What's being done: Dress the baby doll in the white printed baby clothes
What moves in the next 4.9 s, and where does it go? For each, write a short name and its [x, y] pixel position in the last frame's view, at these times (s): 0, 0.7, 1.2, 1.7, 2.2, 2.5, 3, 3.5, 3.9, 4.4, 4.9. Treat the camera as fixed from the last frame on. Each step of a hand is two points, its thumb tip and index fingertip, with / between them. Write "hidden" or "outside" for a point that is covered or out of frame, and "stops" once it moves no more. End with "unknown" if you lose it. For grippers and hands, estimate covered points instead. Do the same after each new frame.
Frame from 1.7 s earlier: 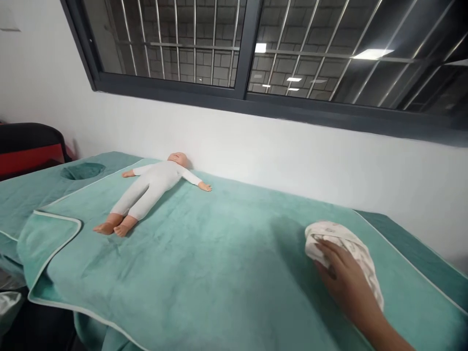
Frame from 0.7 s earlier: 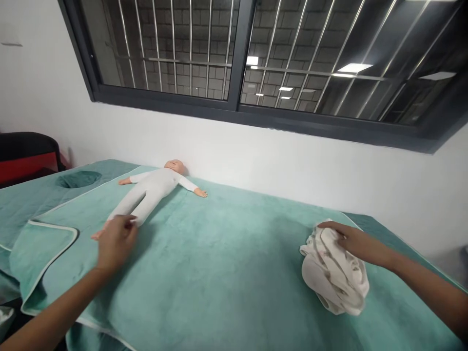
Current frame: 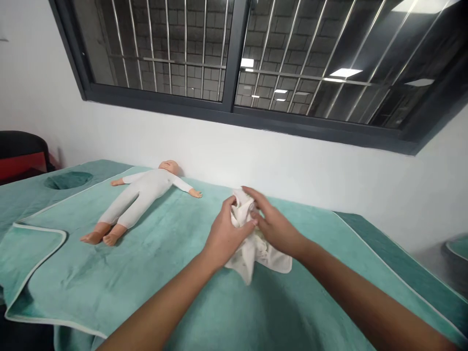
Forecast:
white printed baby shirt: [247, 239] [220, 226] [217, 249] [205, 244] [175, 265] [192, 265] [193, 245] [254, 268] [255, 236] [238, 252] [227, 238]
white printed baby pants: [267, 253] [226, 273] [329, 293] [320, 283] [330, 274] [355, 285] stops
left hand: [250, 221]/[236, 199] [191, 190]/[188, 190] [189, 202]/[186, 191] [166, 197]/[181, 188] [136, 203]/[148, 190] [165, 204]/[175, 190] [118, 198]/[131, 173] [225, 231]/[228, 222] [187, 215]/[202, 203] [183, 210]/[187, 211] [210, 224]/[216, 221]
right hand: [254, 209]/[244, 188] [232, 279]/[226, 269] [316, 269]/[314, 266] [213, 222]/[214, 219] [266, 247]/[270, 237] [251, 245]/[250, 228] [257, 214]/[247, 207] [289, 224]/[271, 212] [317, 230]/[298, 223] [291, 226]/[288, 226] [237, 227]/[236, 220]

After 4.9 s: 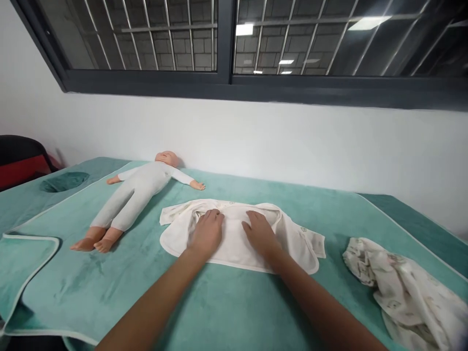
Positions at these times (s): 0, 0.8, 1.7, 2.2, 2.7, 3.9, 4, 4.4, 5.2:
white printed baby shirt: [235, 236] [234, 232] [226, 230] [230, 230] [222, 230] [222, 229] [222, 229] [231, 228] [232, 229]
left hand: [215, 222]/[222, 217] [222, 209]/[221, 201] [219, 207]/[217, 195] [218, 208]/[219, 200] [203, 209]/[209, 201] [169, 204]/[174, 196] [174, 205]/[178, 201] [169, 210]/[175, 205] [187, 255]/[192, 258]
right hand: [247, 223]/[245, 214] [246, 211]/[250, 200] [232, 210]/[235, 202] [238, 207]/[247, 198] [223, 215]/[227, 204] [207, 205]/[209, 199] [206, 208]/[208, 200] [194, 237]/[199, 220] [270, 266]/[264, 269]

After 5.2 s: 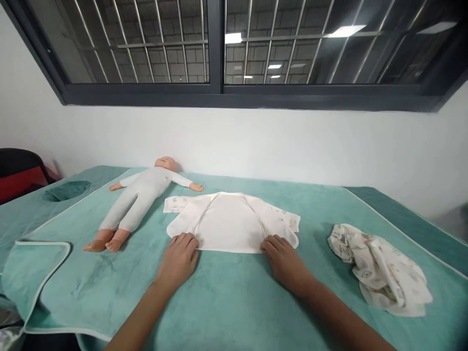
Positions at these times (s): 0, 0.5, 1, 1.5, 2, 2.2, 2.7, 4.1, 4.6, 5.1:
left hand: [191, 248]/[196, 250] [209, 249]/[219, 245] [269, 215]/[261, 209] [269, 221]/[269, 215] [272, 225]/[273, 220] [275, 229]/[277, 225] [276, 234]/[278, 241] [274, 233]/[278, 233] [224, 213]/[224, 205] [204, 216]/[201, 204]
right hand: [265, 252]/[260, 255] [292, 217]/[298, 221] [298, 196]/[300, 196] [298, 194]/[301, 193] [292, 200]/[293, 195] [295, 205]/[294, 198] [267, 208]/[264, 200] [261, 197]/[264, 201] [246, 213]/[249, 201] [214, 213]/[213, 202]

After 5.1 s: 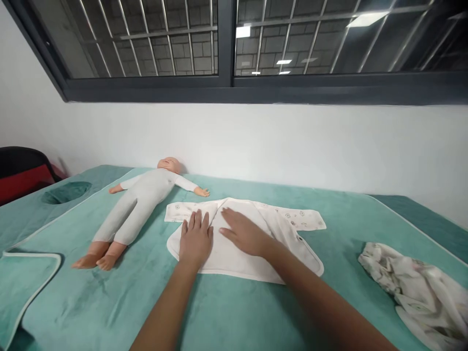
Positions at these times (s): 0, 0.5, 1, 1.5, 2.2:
baby doll with white cloth body: [149, 191] [149, 191] [149, 191] [149, 191] [177, 188]
left hand: [209, 228]/[207, 214] [210, 233]/[209, 219] [199, 253]/[202, 235] [121, 198]/[128, 199] [151, 206]/[167, 207]
right hand: [221, 229]/[220, 213] [209, 204]/[218, 195] [213, 195]/[217, 191] [172, 170]/[179, 177] [180, 158]/[177, 167]

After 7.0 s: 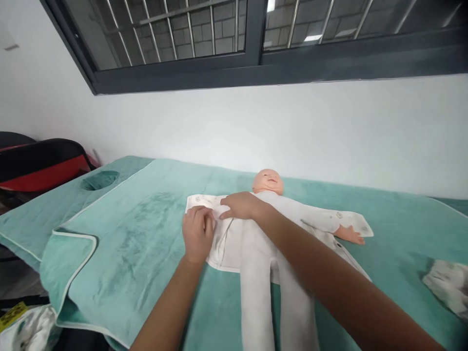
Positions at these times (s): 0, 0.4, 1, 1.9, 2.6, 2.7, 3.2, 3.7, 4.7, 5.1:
baby doll with white cloth body: [274, 224] [268, 232] [269, 233] [276, 225] [259, 225] [261, 226] [267, 236] [267, 236] [251, 218] [249, 219]
white printed baby shirt: [238, 239] [238, 241] [235, 239] [240, 235] [291, 249] [295, 251] [297, 255] [298, 254] [288, 251] [290, 252]
left hand: [208, 218]/[213, 215] [233, 215]/[229, 205] [214, 204]/[214, 200] [220, 205]/[214, 202] [238, 193]/[239, 194] [249, 197]/[251, 198] [248, 219]/[247, 218] [259, 239]/[263, 229] [303, 211]/[310, 209] [294, 206]/[300, 202]
right hand: [222, 217]/[226, 211] [229, 200]/[228, 198] [233, 202]/[241, 203] [298, 185]/[304, 206] [262, 191]/[260, 203] [263, 190]/[260, 203] [284, 207]/[281, 210] [302, 224]/[294, 216] [313, 218]/[312, 219] [310, 220]/[311, 219]

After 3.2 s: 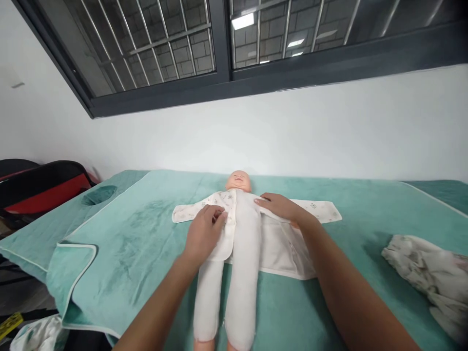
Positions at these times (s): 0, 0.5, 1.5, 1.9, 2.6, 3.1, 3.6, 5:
baby doll with white cloth body: [235, 224] [235, 224] [231, 214] [229, 214] [231, 220] [232, 224] stops
white printed baby shirt: [267, 239] [267, 238] [267, 240] [267, 240] [271, 224] [250, 222] [234, 216] [223, 224]
left hand: [224, 213]/[225, 212] [233, 228]/[239, 220] [276, 203]/[283, 201] [267, 199]/[274, 195] unknown
right hand: [258, 200]/[260, 204] [274, 213]/[271, 208] [290, 209]/[290, 210] [286, 210]/[288, 210] [270, 189]/[267, 183] [253, 207]/[247, 188] [235, 231]/[245, 227] unknown

